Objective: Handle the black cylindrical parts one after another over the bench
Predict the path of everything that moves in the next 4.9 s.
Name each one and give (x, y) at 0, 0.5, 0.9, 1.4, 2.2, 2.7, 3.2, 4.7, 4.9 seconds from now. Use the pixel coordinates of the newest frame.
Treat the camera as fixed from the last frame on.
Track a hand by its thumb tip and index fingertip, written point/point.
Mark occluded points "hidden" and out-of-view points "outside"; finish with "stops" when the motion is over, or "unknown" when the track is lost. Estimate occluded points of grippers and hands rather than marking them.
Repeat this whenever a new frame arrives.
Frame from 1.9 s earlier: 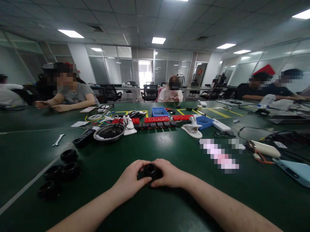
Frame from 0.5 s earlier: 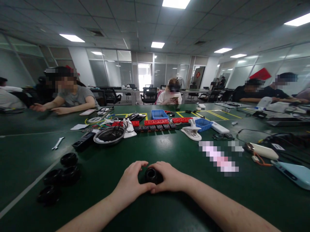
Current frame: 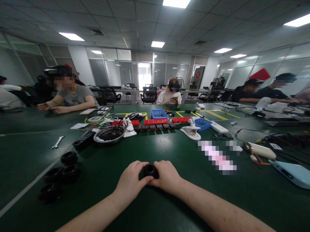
right hand: (147, 183)/(154, 173) (153, 189)/(153, 175) (151, 188)/(148, 170) (144, 185)/(152, 171) (149, 188)/(149, 168) (146, 182)/(153, 171) (151, 186)/(154, 174) (149, 181)/(153, 172) (150, 188)/(148, 170)

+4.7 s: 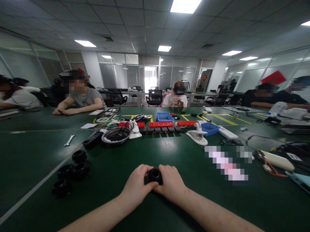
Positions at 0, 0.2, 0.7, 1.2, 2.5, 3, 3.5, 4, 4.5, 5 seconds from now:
right hand: (153, 185)/(157, 175) (154, 191)/(153, 173) (152, 190)/(157, 176) (155, 193)/(159, 180) (160, 185)/(157, 178) (151, 185)/(155, 171) (158, 193)/(156, 179) (159, 186)/(154, 174) (151, 183)/(157, 174) (155, 186)/(159, 177)

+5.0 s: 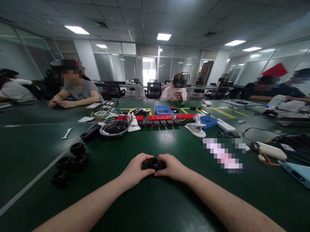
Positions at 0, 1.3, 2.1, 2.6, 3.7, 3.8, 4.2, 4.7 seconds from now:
left hand: (153, 170)/(155, 160) (153, 178)/(154, 165) (154, 169)/(157, 158) stops
right hand: (154, 175)/(158, 167) (158, 181)/(157, 171) (158, 174)/(156, 163) (153, 181)/(155, 162) (159, 174)/(152, 160) (160, 175)/(156, 167) (149, 176)/(156, 164) (155, 175)/(157, 166)

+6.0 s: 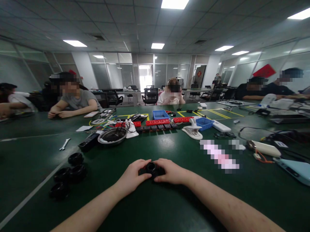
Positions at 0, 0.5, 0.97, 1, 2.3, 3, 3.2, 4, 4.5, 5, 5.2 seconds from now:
black threaded cylindrical fitting: (151, 168) (152, 167) (152, 168) (152, 168) (152, 169) (151, 169) (151, 170) (150, 172) (150, 171) (155, 173) (181, 174)
black ring nut: (152, 169) (152, 169) (152, 170) (152, 170) (152, 171) (152, 169) (152, 168) (177, 148) (173, 150) stops
left hand: (151, 174)/(154, 162) (152, 174)/(150, 166) (152, 174)/(152, 164) (152, 174)/(151, 165) (151, 176)/(154, 163) (152, 178)/(151, 167) (152, 177)/(151, 171) (154, 178)/(151, 167) (148, 166)/(144, 155) (137, 157)/(133, 150) (139, 158)/(136, 151)
right hand: (155, 182)/(152, 168) (148, 181)/(155, 168) (154, 181)/(155, 170) (153, 181)/(155, 170) (159, 179)/(153, 172) (150, 175)/(152, 154) (148, 176)/(148, 165) (175, 150)/(177, 143) (165, 151)/(162, 144) (152, 180)/(152, 158) (178, 178)/(177, 159)

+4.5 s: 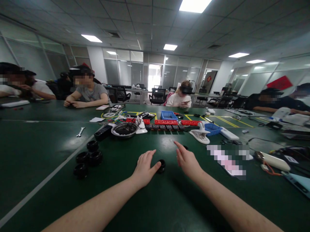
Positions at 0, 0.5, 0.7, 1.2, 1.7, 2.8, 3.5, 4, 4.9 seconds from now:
black threaded cylindrical fitting: (161, 166) (165, 169) (189, 173) (203, 148) stops
black ring nut: (185, 148) (185, 148) (185, 148) (185, 148) (183, 149) (205, 144) (203, 146) stops
black cylindrical fitting with nut: (93, 146) (93, 146) (93, 146) (93, 146) (93, 146) (93, 146) (93, 146) (92, 146) (159, 155)
left hand: (160, 161)/(155, 151) (149, 151)/(145, 145) (151, 153)/(147, 146) (154, 156)/(149, 148) (154, 156)/(150, 149) (155, 155)/(151, 149) (162, 165)/(157, 147) (95, 139)/(92, 138) (163, 159)/(161, 152)
right hand: (177, 150)/(174, 143) (162, 174)/(163, 155) (186, 176)/(186, 159) (200, 149)/(205, 140) (177, 147)/(182, 143) (199, 145)/(201, 142) (172, 157)/(167, 147) (174, 155)/(172, 145) (178, 151)/(177, 160)

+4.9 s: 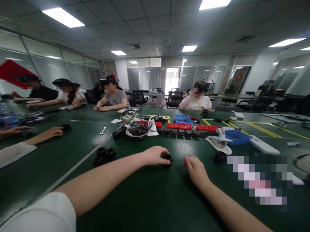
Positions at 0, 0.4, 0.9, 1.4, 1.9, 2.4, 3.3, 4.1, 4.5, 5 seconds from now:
black cylindrical fitting with nut: (167, 159) (176, 170) (177, 168) (174, 165) (169, 166) (169, 164) (168, 166) stops
left hand: (169, 163)/(168, 156) (181, 174)/(178, 162) (176, 174)/(179, 162) (175, 170)/(173, 161) (167, 172)/(171, 161) (167, 167)/(169, 159) (166, 169)/(170, 161) (168, 172)/(170, 156) (169, 169)/(172, 161) (171, 170)/(173, 162)
right hand: (185, 157)/(184, 167) (184, 159)/(188, 147) (183, 175)/(176, 161) (173, 171)/(179, 172) (173, 177)/(171, 169) (165, 176)/(167, 160) (172, 177)/(169, 168) (171, 176)/(168, 167) stops

